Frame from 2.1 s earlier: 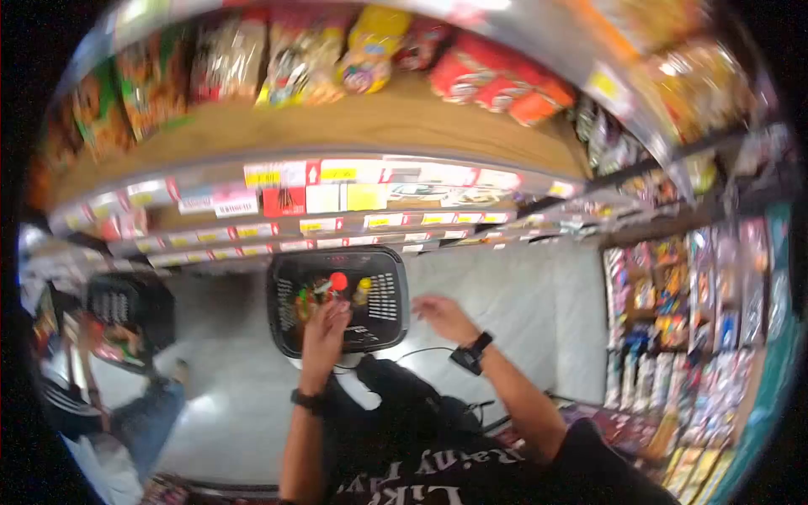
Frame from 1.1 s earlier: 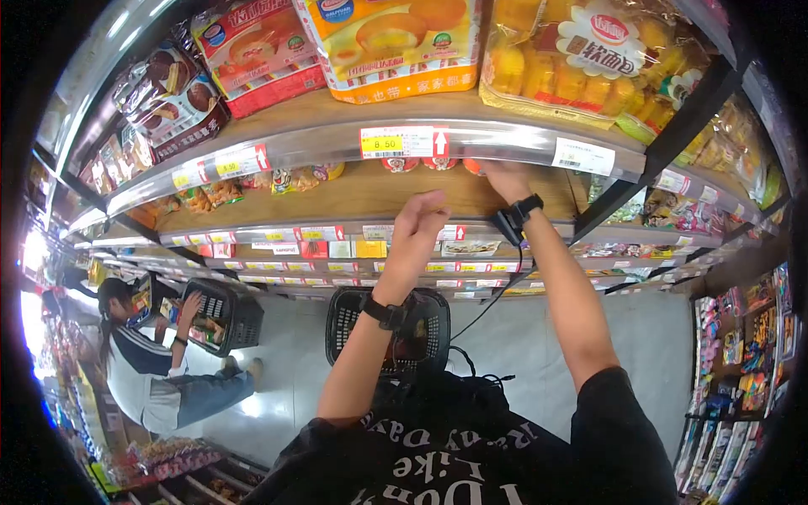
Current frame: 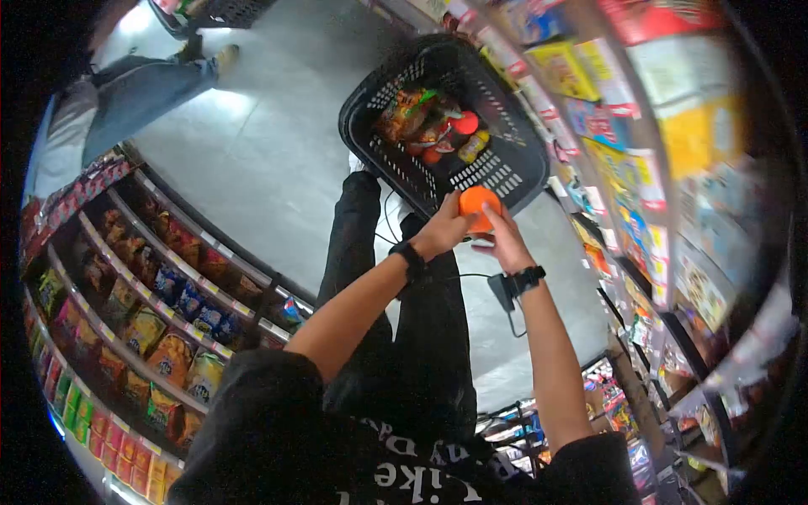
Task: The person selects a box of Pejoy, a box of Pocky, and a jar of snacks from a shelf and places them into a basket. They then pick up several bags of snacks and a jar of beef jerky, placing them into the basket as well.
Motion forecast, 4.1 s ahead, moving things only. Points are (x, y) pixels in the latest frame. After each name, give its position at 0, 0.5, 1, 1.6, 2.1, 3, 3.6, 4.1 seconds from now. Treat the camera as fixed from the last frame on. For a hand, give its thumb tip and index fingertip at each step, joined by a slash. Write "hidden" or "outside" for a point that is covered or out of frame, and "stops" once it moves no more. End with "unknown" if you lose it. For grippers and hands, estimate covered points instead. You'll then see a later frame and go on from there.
snack jar with orange lid: (478, 211) (450, 174) (448, 173) (448, 173) hidden hidden hidden hidden
left hand: (475, 212)/(469, 196) (457, 181)/(458, 176) (444, 161)/(449, 164) (196, 388)/(204, 370) (217, 429)/(219, 419) (132, 378)/(136, 368) (58, 276)/(64, 268) unknown
right hand: (486, 201)/(479, 199) (453, 169)/(453, 169) (471, 217)/(475, 216) (506, 334)/(508, 332) (469, 336)/(467, 337) (383, 338)/(395, 332) (279, 342)/(282, 341) (199, 169)/(195, 173)

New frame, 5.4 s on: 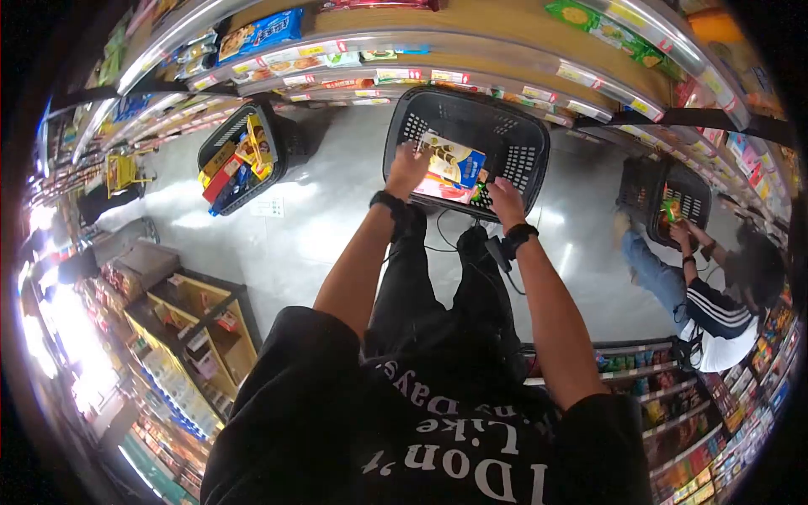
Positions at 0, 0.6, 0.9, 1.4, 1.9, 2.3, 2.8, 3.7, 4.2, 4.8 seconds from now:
blue and cream wafer roll box: (452, 160) (450, 159) (480, 164) (611, 226) (548, 151) (295, 138) (279, 197) (461, 285) (496, 179) (573, 118)
left hand: (426, 148)/(418, 148) (432, 175)/(421, 159) (431, 173)/(423, 160) (556, 290)/(562, 247) (479, 279)/(489, 217) (252, 210)/(264, 186) (246, 238)/(251, 196) (424, 331)/(423, 278) (472, 208)/(470, 173) (557, 144)/(555, 116)
right hand: (485, 184)/(486, 183) (469, 177)/(489, 171) (510, 176)/(533, 163) (677, 223)/(685, 191) (587, 215)/(612, 129) (291, 166)/(308, 113) (276, 204)/(294, 182) (479, 311)/(483, 277) (493, 204)/(513, 180) (568, 137)/(583, 120)

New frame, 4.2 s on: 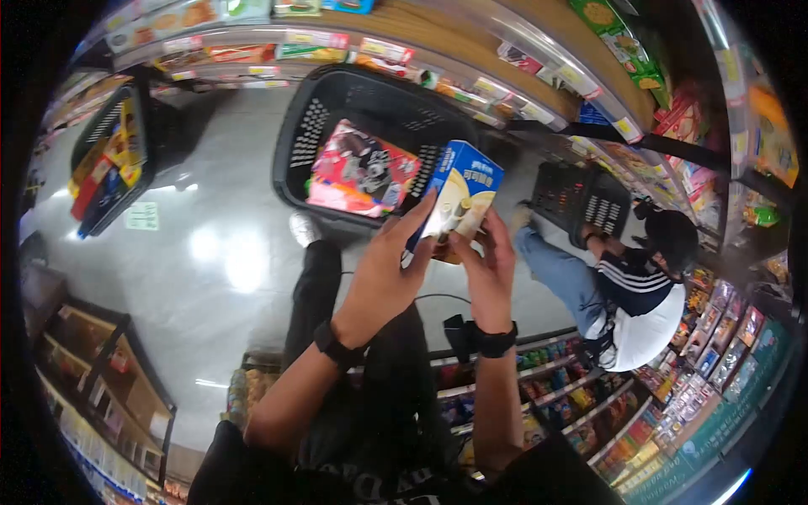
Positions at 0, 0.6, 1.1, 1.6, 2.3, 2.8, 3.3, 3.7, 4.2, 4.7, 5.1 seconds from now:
blue and cream wafer roll box: (457, 199) (540, 125) (594, 92) (582, 93) stops
red and black NBA wafer box: (366, 165) (366, 165) (366, 165) (366, 165) (378, 167) (464, 158) (427, 155) (429, 152) (410, 135) (360, 123) (344, 112)
left hand: (430, 245)/(431, 193) (517, 152)/(523, 119) (594, 117)/(580, 92) (552, 136)/(542, 121) (354, 177)/(332, 151) (432, 198)/(416, 185) (412, 194)/(396, 191) (414, 184)/(395, 153) (398, 180)/(378, 150) (346, 166)/(326, 137) (322, 137)/(313, 120)
right hand: (456, 237)/(482, 202) (528, 145)/(547, 128) (575, 107)/(591, 96) (553, 114)/(566, 103) (412, 175)/(420, 160) (494, 121)/(503, 97) (430, 176)/(451, 143) (434, 172)/(453, 144) (414, 160)/(439, 122) (363, 147)/(388, 107) (343, 136)/(377, 98)

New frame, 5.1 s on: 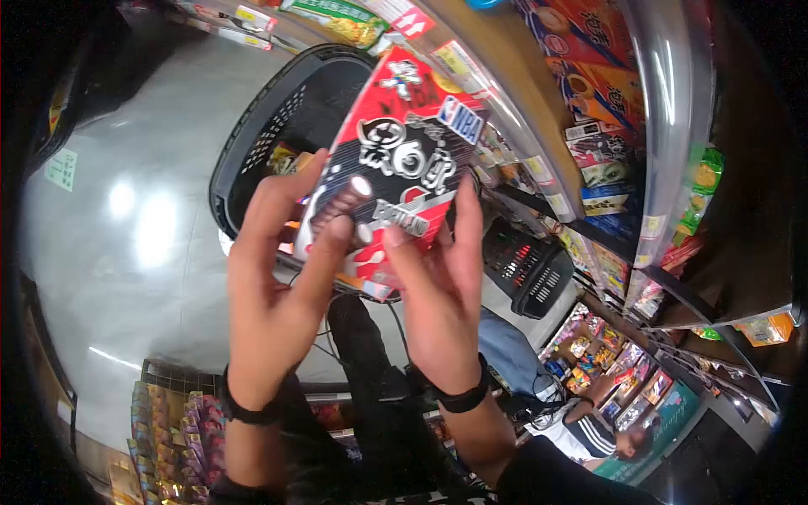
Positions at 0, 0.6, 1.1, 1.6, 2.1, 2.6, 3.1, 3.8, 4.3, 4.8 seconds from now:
red and black NBA wafer box: (394, 170) (546, 218) (616, 199) (603, 169) (596, 165) stops
orange cream puff box: (338, 223) (338, 223) (338, 223) (338, 223) (357, 232) (389, 262) (500, 229) (580, 138) (599, 118) (595, 106)
left hand: (346, 219)/(332, 166) (502, 265)/(514, 217) (591, 223)/(598, 188) (581, 196)/(602, 153) (382, 222)/(346, 189) (391, 293)/(351, 249) (489, 285)/(450, 240) (555, 163)/(520, 108) (564, 172)/(555, 125) (350, 193)/(320, 154)
right hand: (391, 233)/(453, 166) (532, 259)/(563, 221) (595, 221)/(614, 202) (574, 188)/(605, 177) (453, 272)/(461, 243) (458, 289)/(473, 249) (546, 257)/(566, 235) (588, 169)/(628, 152) (601, 146)/(637, 144) (591, 133)/(639, 132)

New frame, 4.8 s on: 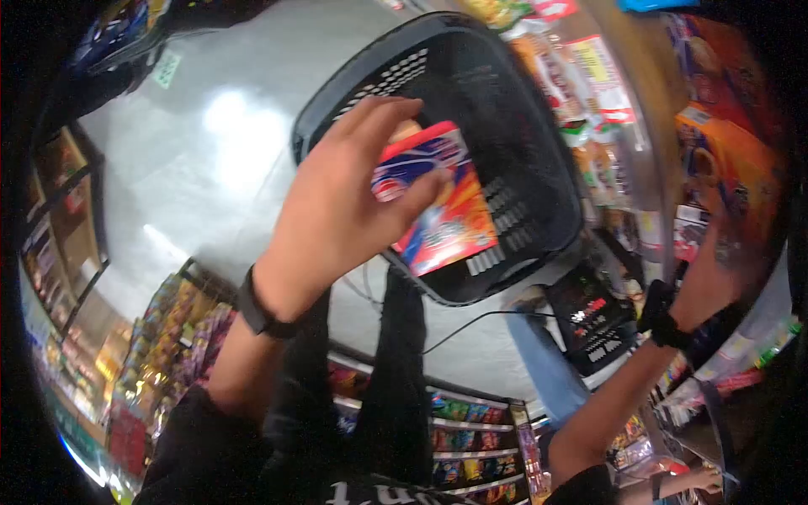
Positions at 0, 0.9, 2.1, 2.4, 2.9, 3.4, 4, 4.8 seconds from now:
orange cream puff box: (730, 177) (737, 203) (737, 203) (737, 203) (737, 203) (737, 203) (737, 203) hidden
red cream puff box: (436, 199) (485, 300) (733, 116) (727, 102) (725, 108) (725, 108) (725, 108) hidden
clear beef jerky container: hidden (429, 165) (429, 165) (429, 165) (429, 165) (429, 165) (496, 504) hidden
left hand: (437, 170)/(417, 113) (429, 322)/(418, 269) (702, 136)/(685, 38) (685, 132)/(665, 37) (686, 145)/(691, 98) (403, 191)/(400, 148) (390, 468)/(401, 446) unknown
right hand: (717, 206)/(761, 225) (544, 311)/(558, 272) (699, 136)/(747, 152) (665, 143)/(730, 172) (682, 155)/(710, 154) (452, 246)/(481, 220) (495, 436)/(536, 390) unknown

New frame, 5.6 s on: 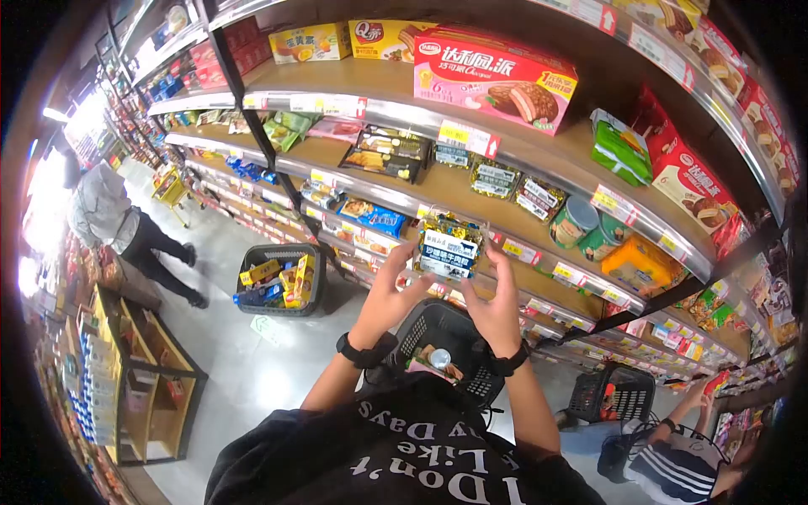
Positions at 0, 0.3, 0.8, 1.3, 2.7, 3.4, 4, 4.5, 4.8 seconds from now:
clear beef jerky container: (449, 247) (443, 178) (442, 167) (450, 167) (450, 167) (450, 167) (450, 167) hidden hidden
left hand: (430, 279)/(420, 244) (419, 201)/(418, 179) (426, 182)/(423, 164) (420, 192)/(417, 164) (363, 320)/(369, 311) (343, 329)/(347, 323) (436, 345)/(433, 331) (437, 352)/(436, 347) (428, 362)/(422, 356)
right hand: (468, 280)/(488, 249) (454, 212)/(474, 180) (442, 190)/(470, 172) (461, 229)/(475, 215) (626, 352)/(657, 341) (568, 380)/(586, 375) (558, 396)/(560, 394) (520, 378)/(518, 376) (462, 367)/(463, 365)

